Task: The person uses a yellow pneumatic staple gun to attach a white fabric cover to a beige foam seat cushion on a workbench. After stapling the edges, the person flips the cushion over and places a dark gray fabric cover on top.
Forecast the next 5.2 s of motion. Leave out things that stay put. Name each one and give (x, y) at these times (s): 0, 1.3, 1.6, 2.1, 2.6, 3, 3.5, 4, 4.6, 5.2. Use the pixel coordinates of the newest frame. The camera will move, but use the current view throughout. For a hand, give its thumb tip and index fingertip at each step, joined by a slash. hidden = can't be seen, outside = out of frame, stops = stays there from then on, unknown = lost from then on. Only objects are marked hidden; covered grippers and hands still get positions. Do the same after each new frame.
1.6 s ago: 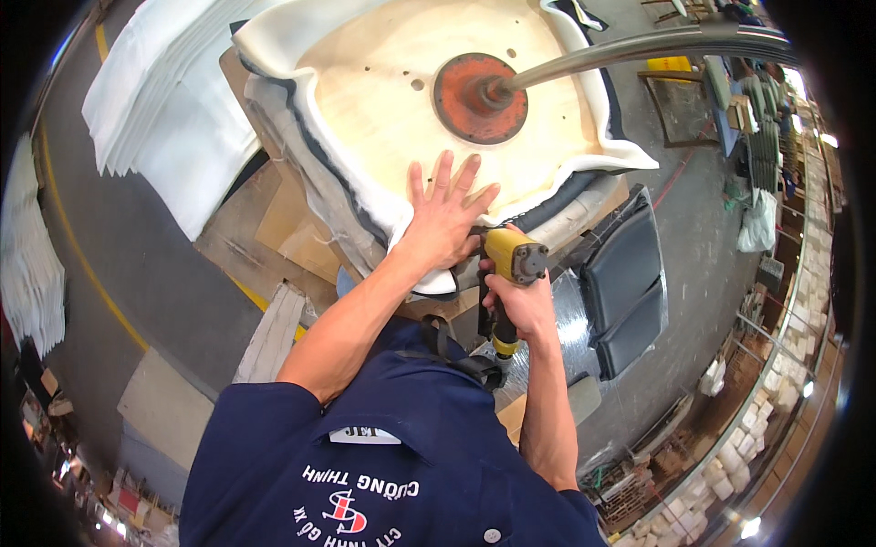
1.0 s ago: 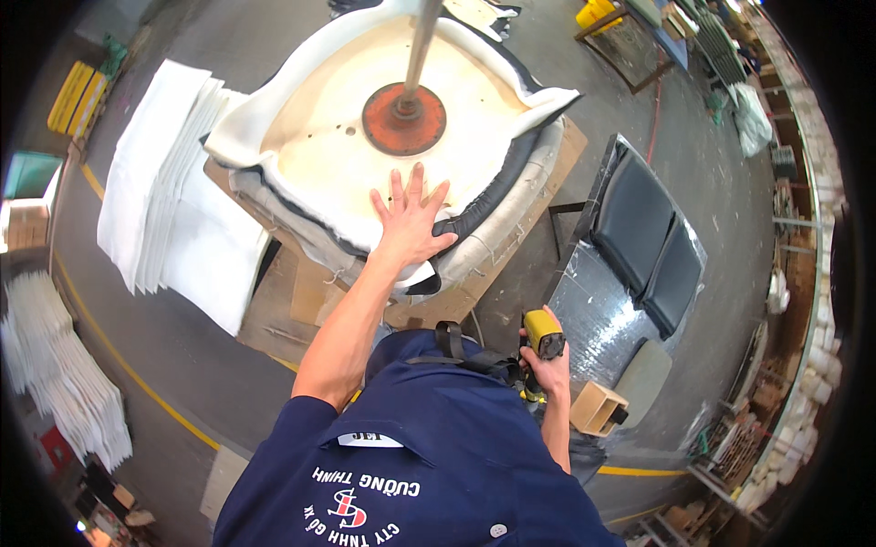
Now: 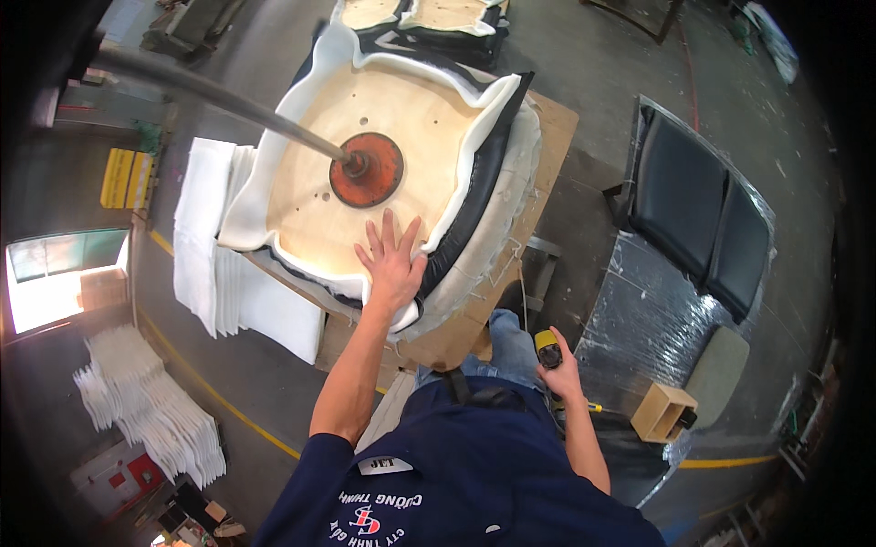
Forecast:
yellow pneumatic staple gun: (547, 350) (516, 376) (479, 356) (465, 322) (460, 286) (449, 259) (443, 257) (454, 283) (499, 279) (465, 284)
plywood seat with white foam and dark cover: (367, 181) (366, 182) (374, 186) (372, 184) (379, 173) (382, 173) (381, 178) (368, 180) (370, 194) (375, 200)
left hand: (423, 261)/(415, 222) (448, 182)/(450, 148) (420, 297)/(419, 263) (430, 273)/(419, 261) (443, 258)/(430, 245) (440, 251)/(426, 239) (432, 250)/(428, 237) (438, 223)/(435, 211) (441, 296)/(424, 285) (439, 283)/(429, 277)
right hand: (539, 367)/(552, 328) (498, 378)/(536, 366) (466, 369)/(489, 324) (455, 335)/(472, 287) (449, 307)/(466, 254) (441, 280)/(457, 233) (436, 278)/(450, 233) (447, 310)/(456, 253) (490, 301)/(492, 248) (450, 312)/(455, 260)

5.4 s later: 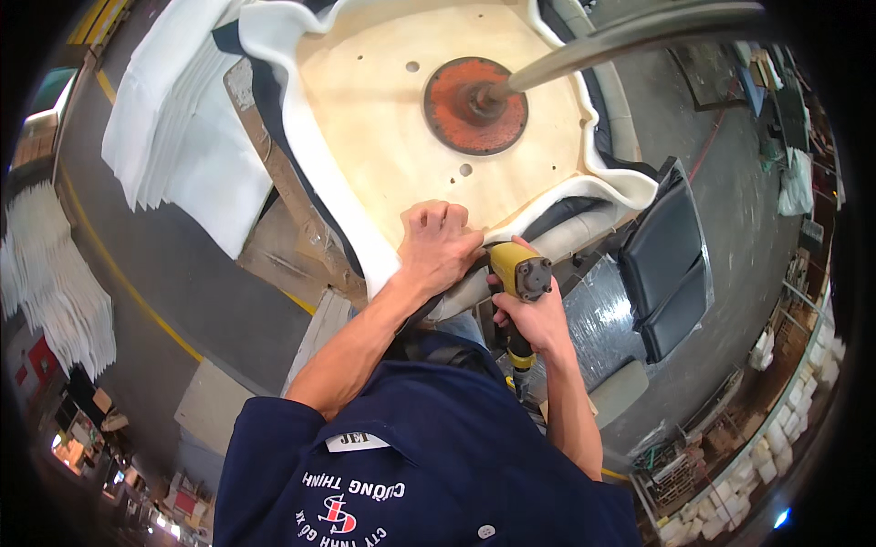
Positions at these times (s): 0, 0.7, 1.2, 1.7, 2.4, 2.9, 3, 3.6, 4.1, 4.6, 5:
yellow pneumatic staple gun: (519, 273) (545, 270) (566, 245) (557, 236) (541, 245) (553, 236) (551, 241) (537, 249) (529, 249) (526, 253) (540, 254)
plywood seat with white foam and dark cover: (445, 130) (453, 119) (460, 119) (454, 123) (453, 118) (452, 124) (451, 120) (454, 119) (454, 117) (453, 119) (453, 125)
left hand: (478, 254)/(476, 242) (458, 231)/(453, 215) (489, 271)/(525, 246) (494, 273)/(525, 244) (499, 274)/(517, 243) (484, 287)/(508, 253) (482, 277)/(511, 246) (488, 281)/(512, 246) (485, 278)/(508, 246) (488, 279)/(506, 248) (494, 289)/(510, 250)
right hand: (497, 299)/(511, 240) (522, 288)/(542, 241) (544, 261)/(550, 236) (540, 255)/(543, 236) (519, 262)/(520, 247) (532, 255)/(533, 250) (531, 260)/(530, 252) (517, 270)/(516, 254) (509, 273)/(509, 246) (507, 274)/(511, 245) (520, 275)/(521, 243)

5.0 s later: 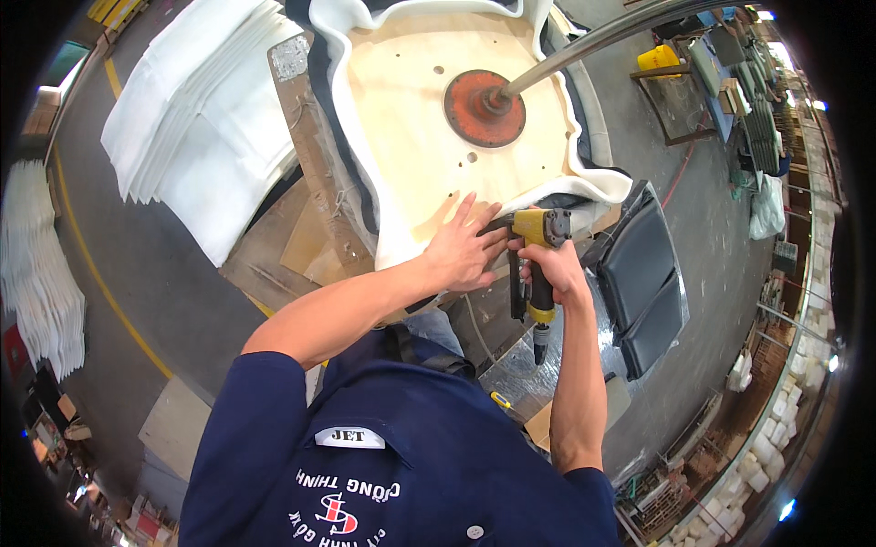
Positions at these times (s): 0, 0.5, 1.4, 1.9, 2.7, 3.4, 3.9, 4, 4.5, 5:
yellow pneumatic staple gun: (539, 232) (528, 226) (532, 288) (537, 343) (525, 329) (533, 302) (525, 248) (525, 240) (523, 235) (503, 265)
plywood seat with white foam and dark cover: (463, 126) (465, 126) (465, 129) (485, 132) (479, 133) (477, 123) (469, 127) (471, 126) (470, 128) (487, 121)
left hand: (495, 274)/(508, 238) (486, 276)/(502, 237) (464, 291)/(481, 260) (510, 287)/(521, 263) (492, 240)/(493, 231) (494, 237)/(492, 224) (496, 223)/(490, 204) (497, 219)/(492, 199) (489, 215)/(500, 198) (411, 240)/(420, 182)
right hand: (523, 250)/(522, 225) (511, 247)/(511, 230) (509, 303)/(538, 256) (518, 352)/(550, 318) (507, 336)/(542, 302) (518, 310)/(547, 266) (514, 265)/(537, 219) (515, 257)/(535, 214) (517, 247)/(530, 212) (491, 288)/(513, 233)

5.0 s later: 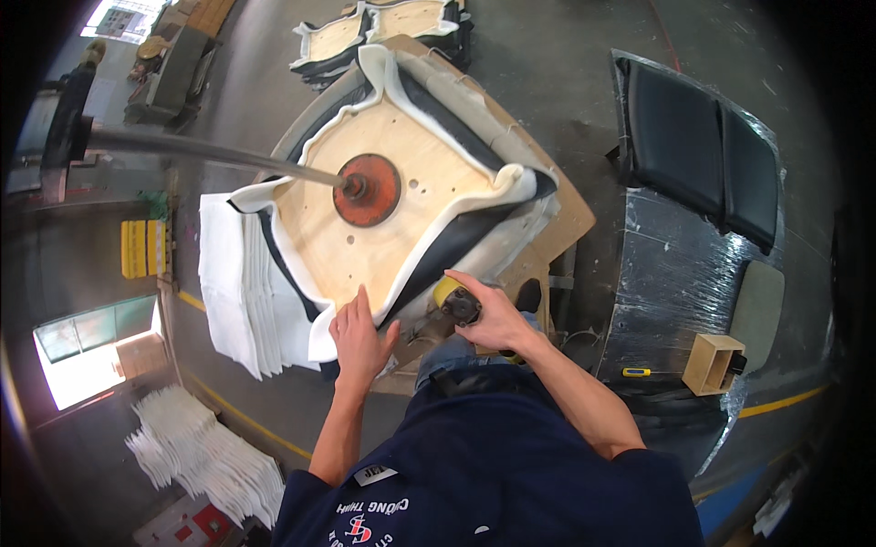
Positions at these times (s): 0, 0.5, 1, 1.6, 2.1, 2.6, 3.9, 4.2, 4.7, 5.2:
yellow pneumatic staple gun: (456, 301) (480, 302) (475, 328) (437, 318) (425, 302) (485, 308) (517, 255) (497, 238) (484, 236) (488, 237)
left hand: (393, 324)/(361, 288) (400, 321)/(389, 313) (419, 324)/(399, 322) (418, 293)/(402, 285) (416, 289)/(403, 284) (400, 277)/(383, 272) (472, 254)/(448, 244) (467, 246)/(449, 245) (461, 236)/(446, 243) (455, 233)/(444, 245)
right hand: (457, 326)/(447, 270) (472, 323)/(474, 273) (458, 344)/(469, 293) (424, 339)/(434, 286) (411, 323)/(420, 275) (470, 332)/(479, 276) (500, 280)/(498, 256) (482, 266)/(481, 246) (472, 263)/(471, 245) (476, 268)/(474, 234)

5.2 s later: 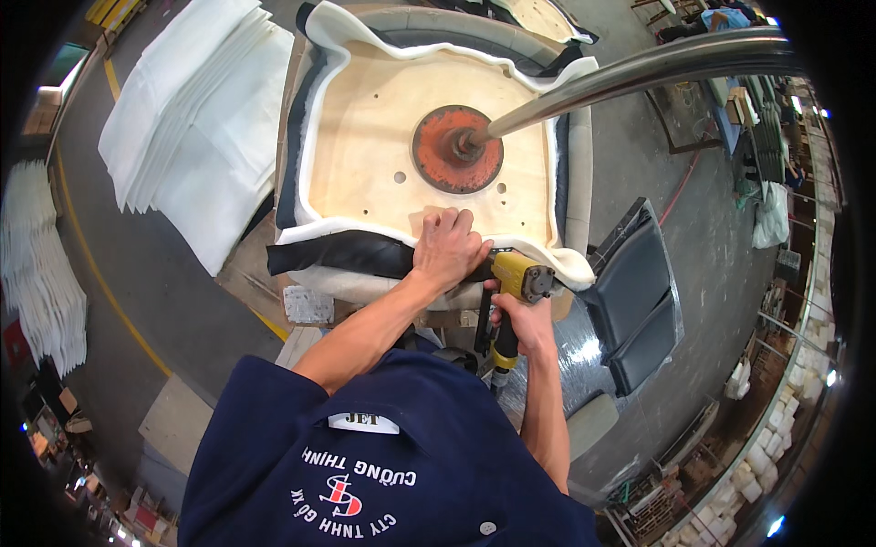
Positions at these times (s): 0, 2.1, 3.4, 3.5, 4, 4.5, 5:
yellow pneumatic staple gun: (520, 279) (518, 286) (500, 276) (501, 291) (508, 289) (503, 279) (495, 287)
left hand: (488, 247)/(467, 246) (460, 264)/(437, 240) (471, 247)/(450, 242) (476, 252)/(456, 244) (464, 261)/(447, 246) (463, 249)/(442, 245) (461, 247)/(442, 244)
right hand: (494, 297)/(504, 262) (493, 303)/(517, 259) (478, 297)/(496, 246) (478, 310)/(500, 259) (480, 308)/(503, 258) (475, 299)/(496, 251) (469, 308)/(491, 258)

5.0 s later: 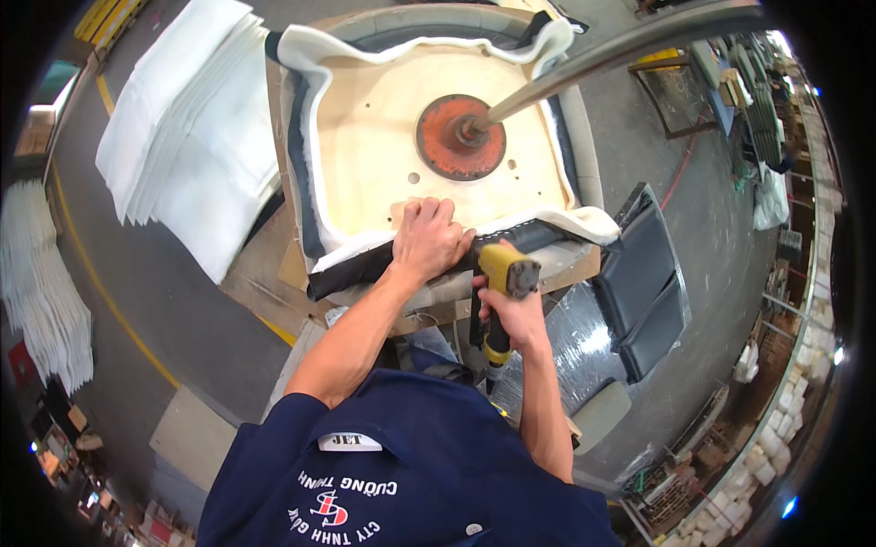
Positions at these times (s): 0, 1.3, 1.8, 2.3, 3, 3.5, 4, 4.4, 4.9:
yellow pneumatic staple gun: (506, 273) (519, 277) (510, 275) (503, 265) (498, 264) (493, 269) (488, 274) stops
left hand: (469, 237)/(451, 234) (473, 246)/(462, 240) (468, 245)/(458, 233) (467, 244)/(464, 237) (465, 253)/(468, 202) (461, 256)/(470, 205) (452, 255)/(463, 203) stops
right hand: (482, 296)/(500, 245) (495, 300)/(509, 246) (486, 294)/(505, 243) (479, 284)/(495, 237) (473, 285)/(490, 237) (469, 285)/(485, 236) (465, 297)/(484, 242) (465, 292)/(485, 240) (459, 298)/(475, 248)

